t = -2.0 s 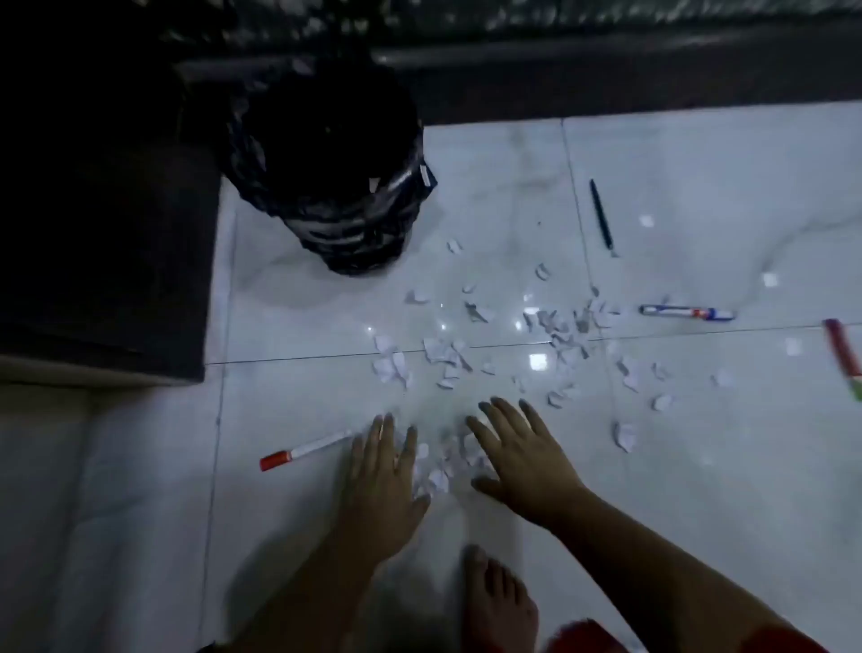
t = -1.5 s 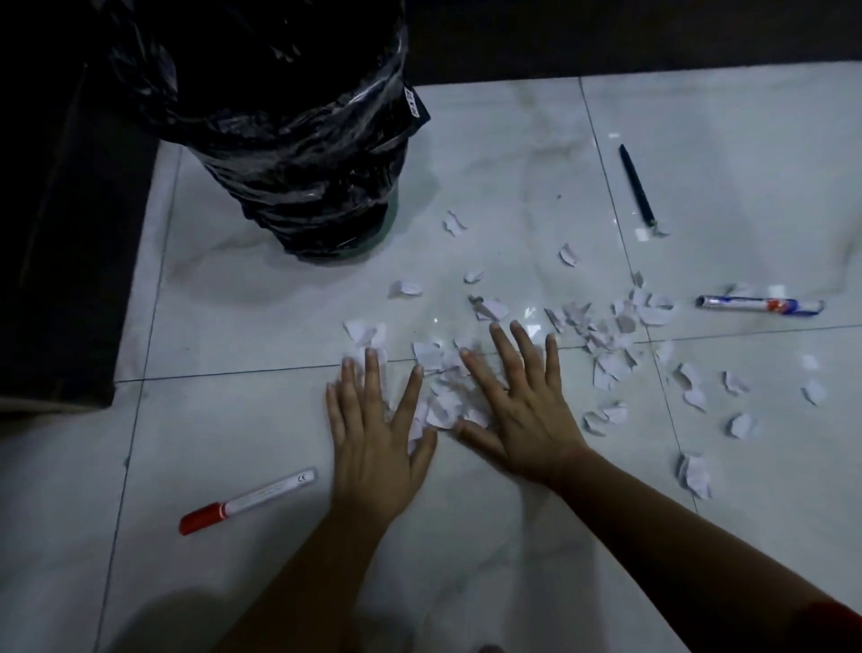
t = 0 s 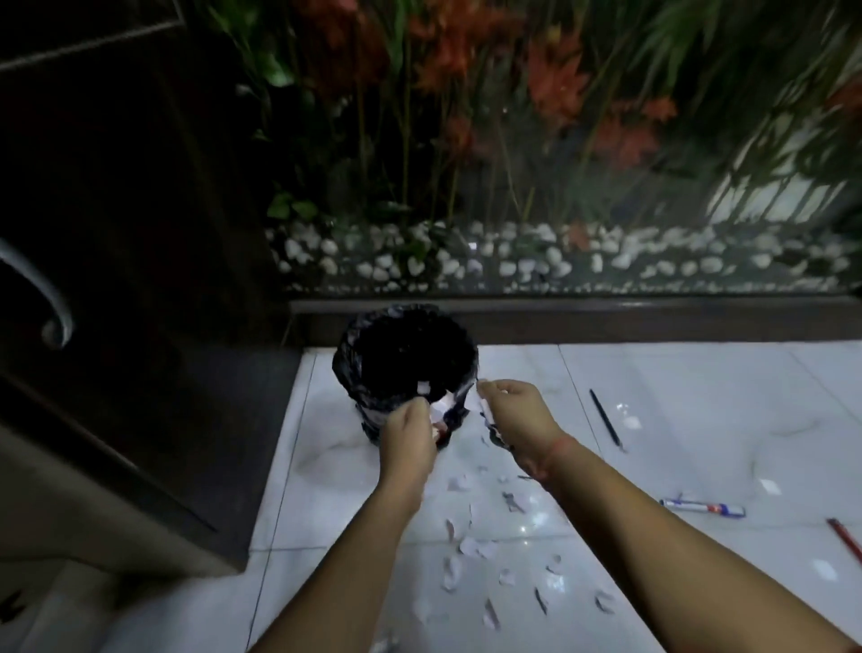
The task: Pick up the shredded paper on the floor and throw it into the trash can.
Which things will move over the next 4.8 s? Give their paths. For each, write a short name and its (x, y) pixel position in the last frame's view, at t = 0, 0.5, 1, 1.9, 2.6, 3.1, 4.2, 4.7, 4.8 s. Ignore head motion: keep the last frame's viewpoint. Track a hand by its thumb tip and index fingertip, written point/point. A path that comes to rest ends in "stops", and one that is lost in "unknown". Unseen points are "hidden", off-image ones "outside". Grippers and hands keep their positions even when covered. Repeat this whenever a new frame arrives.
shredded white paper scraps: (458, 415) (426, 370) (425, 390) (425, 390) (641, 545) (634, 543) (611, 531) (583, 538) (590, 543)
white and blue pen: (703, 508) (703, 508) (703, 508) (703, 508) (703, 508) (754, 541) (777, 571) stops
left hand: (427, 406)/(431, 427) (397, 328)/(408, 343) (401, 332)/(412, 332) (589, 605)/(582, 549) (657, 507)/(639, 480) (660, 507)/(639, 494) (602, 481)/(593, 463) (559, 501)/(552, 483) (555, 517)/(549, 498)
right hand: (480, 385)/(496, 407) (429, 315)/(420, 341) (428, 338)/(425, 332) (647, 605)/(682, 590) (670, 529)/(669, 509) (712, 562)/(719, 559) (646, 488)/(641, 463) (606, 513)/(600, 494) (621, 518)/(628, 499)

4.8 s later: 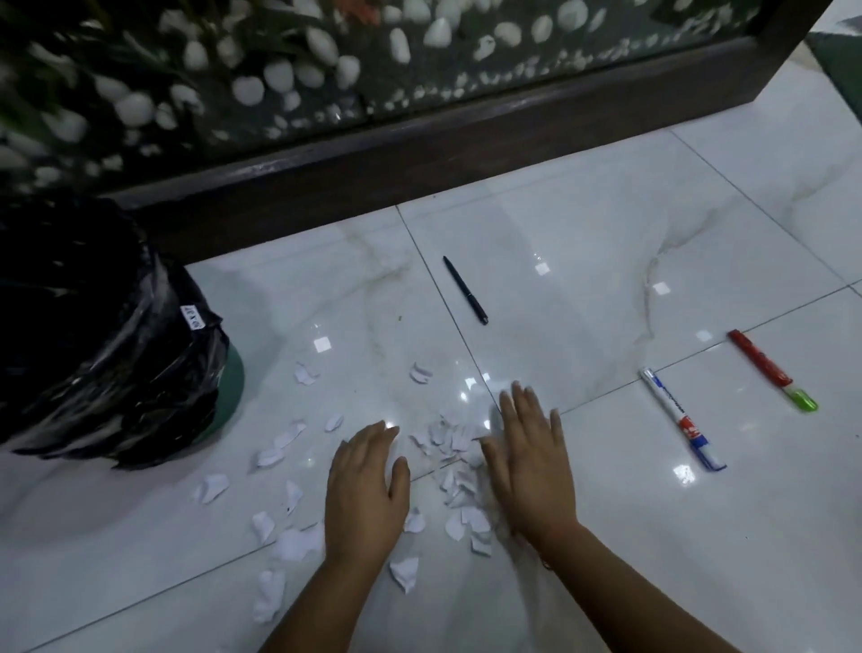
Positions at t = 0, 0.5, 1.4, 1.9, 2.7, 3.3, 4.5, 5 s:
shredded white paper scraps: (451, 478) (391, 568) (345, 526) (305, 579) (320, 540) (318, 530) (328, 500) outside
left hand: (400, 460)/(393, 432) (351, 574)/(353, 536) (257, 455)/(255, 435) (149, 578)/(151, 552) outside/(158, 652) (338, 587)/(281, 519) (305, 507)/(301, 504) outside
right hand: (485, 432)/(500, 393) (461, 530)/(493, 472) (280, 402)/(295, 356) (204, 529)/(194, 490) (310, 575)/(300, 569) (347, 583)/(354, 481) (365, 464)/(371, 495) (47, 400)/(36, 462)

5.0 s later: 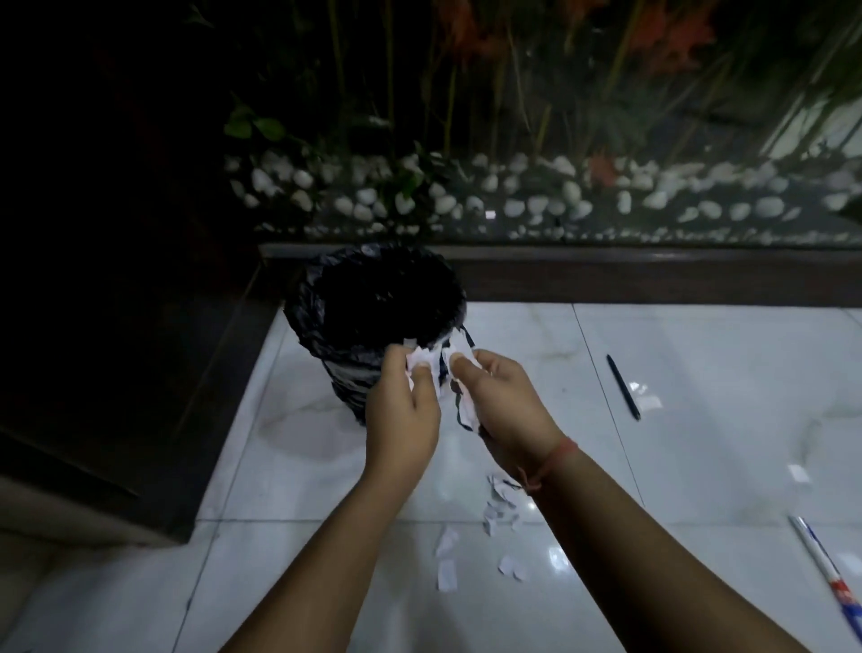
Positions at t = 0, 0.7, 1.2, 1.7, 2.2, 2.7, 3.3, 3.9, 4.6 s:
shredded white paper scraps: (442, 370) (389, 340) (393, 342) (393, 342) (508, 510) (486, 493) (474, 489) (459, 494) (561, 498)
left hand: (421, 357)/(424, 356) (359, 265)/(364, 297) (345, 274)/(364, 289) (440, 357)/(458, 360) (433, 564)/(450, 544) (403, 529)/(415, 520) (403, 506)/(395, 481) (407, 504)/(407, 485) (471, 511)/(479, 498)
right hand: (450, 356)/(452, 384) (390, 255)/(399, 282) (419, 286)/(404, 282) (488, 376)/(481, 373) (488, 556)/(524, 506) (435, 565)/(452, 495) (446, 525)/(495, 456) (457, 493)/(472, 510) (554, 476)/(570, 492)

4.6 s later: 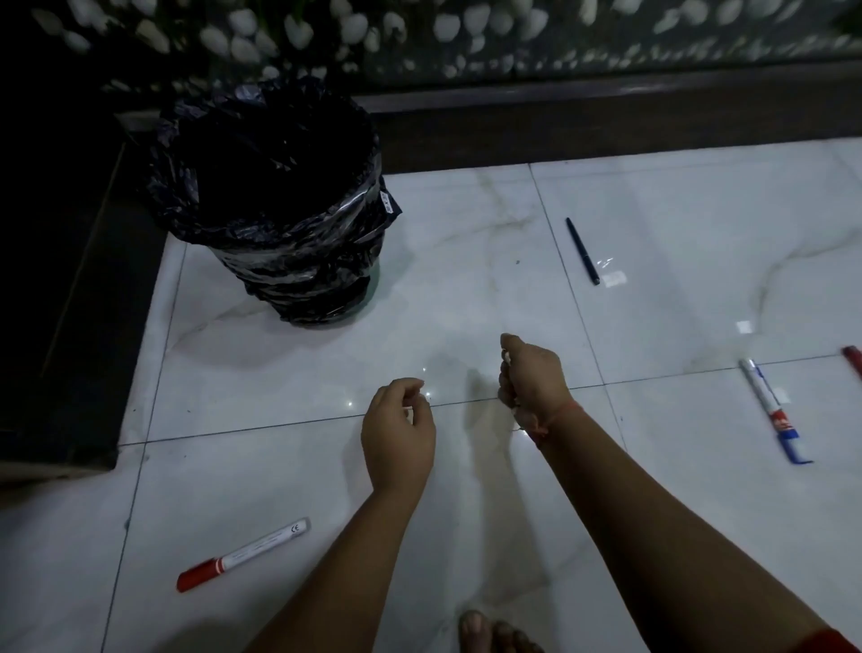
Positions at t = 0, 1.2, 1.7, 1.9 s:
shredded white paper scraps: (509, 370) (269, 199) (262, 204) (262, 204)
left hand: (413, 396)/(422, 382) (158, 107)/(177, 94) (166, 120)/(175, 102) (172, 121)/(182, 103)
right hand: (502, 349)/(518, 363) (237, 39)/(243, 107) (262, 91)/(250, 112) (273, 98)/(261, 108)

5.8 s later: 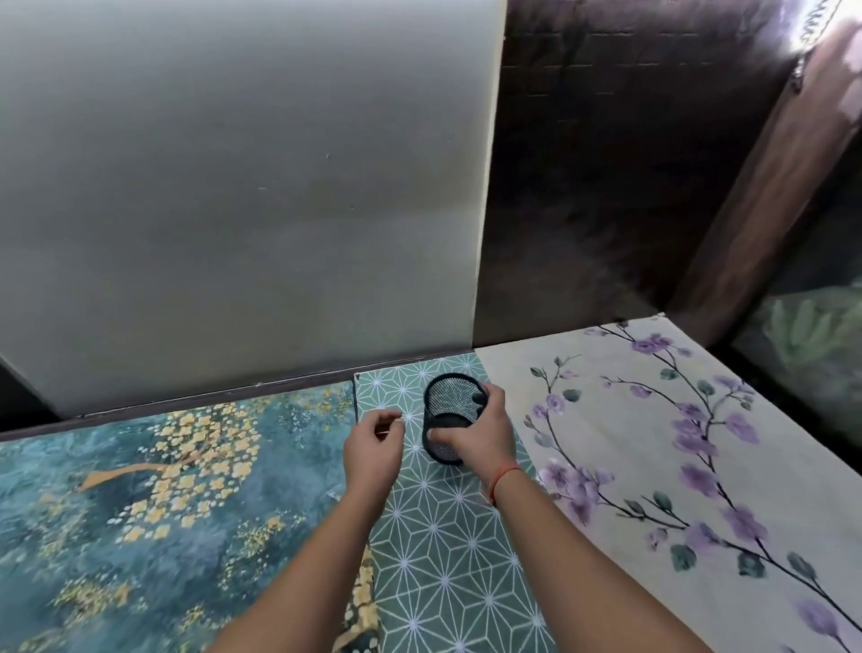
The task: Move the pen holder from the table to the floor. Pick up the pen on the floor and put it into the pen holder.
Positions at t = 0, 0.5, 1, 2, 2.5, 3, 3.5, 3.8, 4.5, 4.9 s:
black mesh pen holder: (453, 417) (529, 616) hidden outside outside outside stops
left hand: (400, 420)/(403, 414) (443, 572)/(451, 561) outside outside outside outside outside outside outside outside
right hand: (429, 431)/(476, 385) (481, 610)/(588, 583) outside outside outside outside outside outside outside outside

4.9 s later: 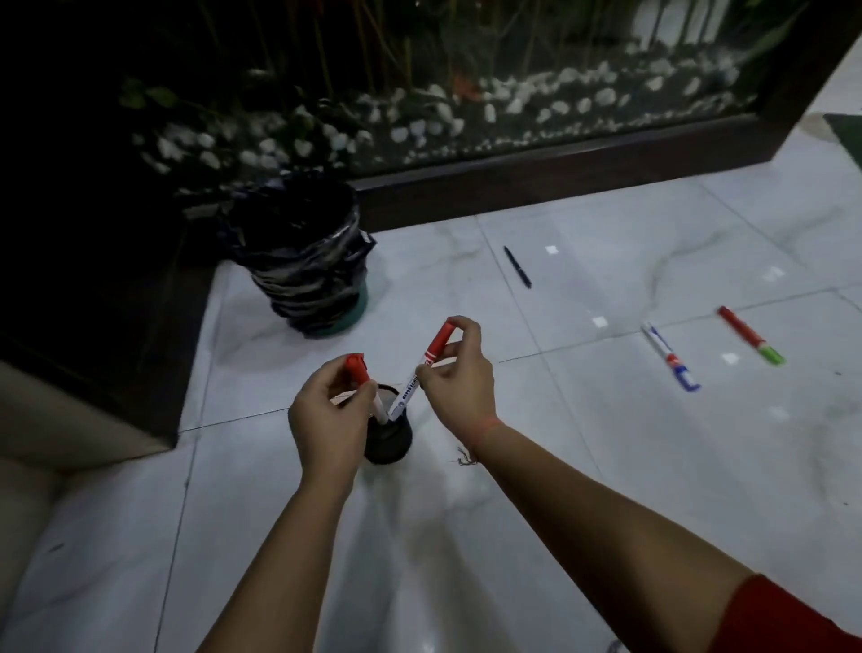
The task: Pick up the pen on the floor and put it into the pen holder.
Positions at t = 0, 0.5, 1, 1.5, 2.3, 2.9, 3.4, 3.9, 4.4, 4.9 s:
white marker with red cap: (366, 386) (367, 397) (367, 406) (367, 406) (367, 406) (367, 406) (367, 406) (367, 406) hidden hidden
white marker with red cap: (422, 369) (406, 392) (392, 411) (392, 411) (392, 411) (392, 411) (392, 411) (392, 411) hidden hidden
white and blue pen: (669, 358) (669, 358) (669, 358) (672, 356) (596, 330) (356, 383) (383, 380) (390, 384) hidden hidden
red pen with green cap: (750, 335) (750, 335) (750, 335) (750, 335) (622, 331) (391, 362) (390, 389) (390, 389) hidden hidden
left hand: (369, 384)/(361, 357) (375, 372)/(363, 341) (588, 351)/(592, 340) (675, 351)/(687, 351) (595, 336)/(598, 333) (357, 382)/(353, 369) (363, 394)/(368, 381) (470, 302)/(476, 295) (499, 267)/(498, 263) (492, 270)/(493, 264)
right hand: (425, 366)/(443, 323) (447, 372)/(430, 363) (629, 343)/(620, 342) (728, 347)/(723, 342) (633, 328)/(631, 323) (386, 357)/(389, 351) (415, 368)/(397, 368) (500, 299)/(492, 298) (530, 274)/(540, 271) (532, 266)/(534, 271)

